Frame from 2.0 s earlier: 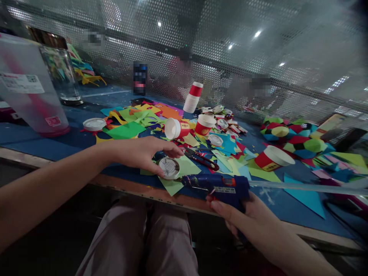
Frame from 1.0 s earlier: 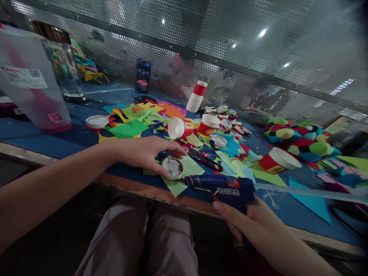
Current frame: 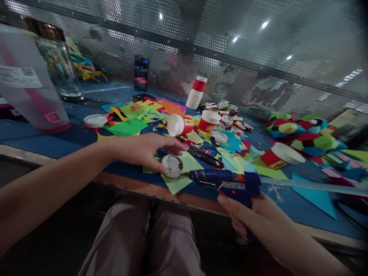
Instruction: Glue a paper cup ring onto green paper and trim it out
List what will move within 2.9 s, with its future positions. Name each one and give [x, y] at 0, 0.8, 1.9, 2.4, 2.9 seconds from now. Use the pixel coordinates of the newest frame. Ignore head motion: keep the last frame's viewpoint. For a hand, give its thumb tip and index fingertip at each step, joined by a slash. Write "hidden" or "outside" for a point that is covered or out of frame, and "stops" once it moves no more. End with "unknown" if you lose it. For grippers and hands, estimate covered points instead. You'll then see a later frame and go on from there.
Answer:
blue hot glue gun: [235, 186] [235, 186] [244, 187] hidden hidden
right hand: [213, 193]/[231, 217] [212, 197]/[232, 222] [219, 194]/[233, 222] [266, 163]/[266, 188] outside

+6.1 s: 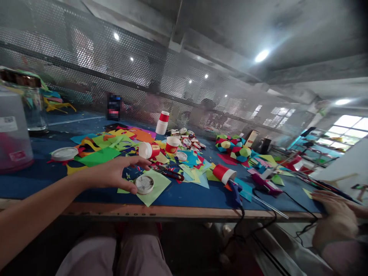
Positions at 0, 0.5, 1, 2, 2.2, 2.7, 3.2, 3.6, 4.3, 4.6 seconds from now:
white paper cup ring: [144, 184] [144, 184] [145, 174] [151, 167] [151, 168] [153, 172] [158, 172] [153, 171] stops
light green paper sheet: [152, 186] [152, 186] [153, 175] [163, 161] [163, 163] stops
left hand: [138, 191]/[150, 165] [141, 189]/[150, 168] [142, 181]/[150, 158] [143, 165]/[145, 147] [143, 166]/[145, 149] [140, 155]/[138, 158] [133, 149]/[134, 143] [146, 170]/[145, 163] [144, 169]/[148, 164] [144, 169]/[148, 163]

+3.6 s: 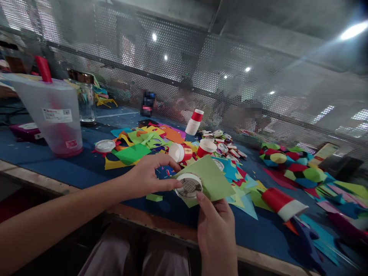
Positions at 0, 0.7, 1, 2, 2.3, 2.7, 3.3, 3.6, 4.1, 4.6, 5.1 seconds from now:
light green paper sheet: [203, 181] [202, 181] [203, 181] [203, 181] [202, 182] [200, 183] [200, 183] [199, 183] [198, 181] stops
left hand: [181, 184]/[179, 173] [179, 181]/[185, 176] [179, 182]/[185, 175] [180, 182]/[185, 177] [178, 174]/[182, 170] [177, 181]/[181, 172] [176, 184]/[182, 171] [174, 186]/[182, 171] [174, 188]/[182, 170] [180, 198]/[187, 159] [181, 196]/[190, 159]
right hand: [198, 188]/[203, 178] [199, 188]/[204, 178] [198, 188]/[205, 178] [199, 187]/[202, 179] [199, 190]/[205, 178] [196, 191]/[204, 173] [196, 191]/[203, 174] [197, 190]/[201, 178] [198, 188]/[200, 179] [205, 181]/[209, 176] [203, 181]/[208, 174]

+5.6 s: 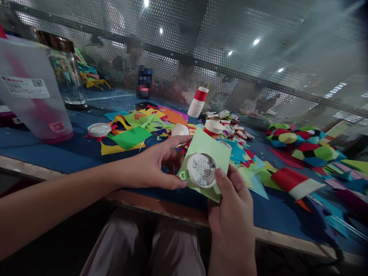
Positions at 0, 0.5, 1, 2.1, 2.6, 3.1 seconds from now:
white paper cup ring: [202, 170] [203, 169] [204, 166] [165, 175] [166, 176] [173, 176]
light green paper sheet: [206, 163] [208, 162] [214, 157] [173, 164] [168, 165] [166, 167]
left hand: [188, 187]/[196, 141] [178, 181]/[191, 135] [155, 164]/[154, 164] [150, 169]/[152, 170] [145, 159]/[131, 174] [93, 152]/[82, 158]
right hand: [216, 164]/[220, 159] [218, 164]/[220, 156] [217, 164]/[220, 161] [162, 177]/[158, 163] [158, 171]/[154, 171] [161, 167]/[161, 174]

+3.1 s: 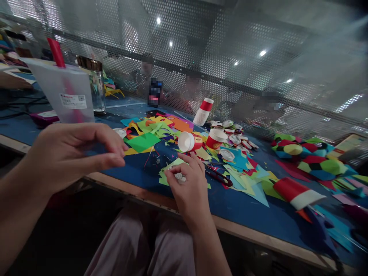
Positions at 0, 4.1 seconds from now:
light green paper sheet: [174, 169] [185, 182]
left hand: [125, 152]/[116, 156] [171, 176]/[178, 174]
right hand: [169, 169]/[169, 175] [216, 187]/[203, 183]

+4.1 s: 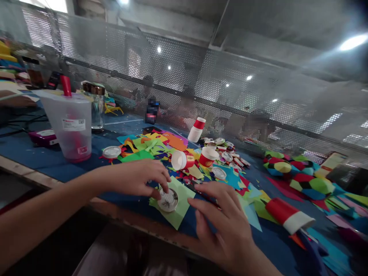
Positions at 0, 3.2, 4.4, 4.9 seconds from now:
white paper cup ring: [168, 200] hidden hidden [180, 186]
light green paper sheet: [175, 203] hidden hidden [178, 175]

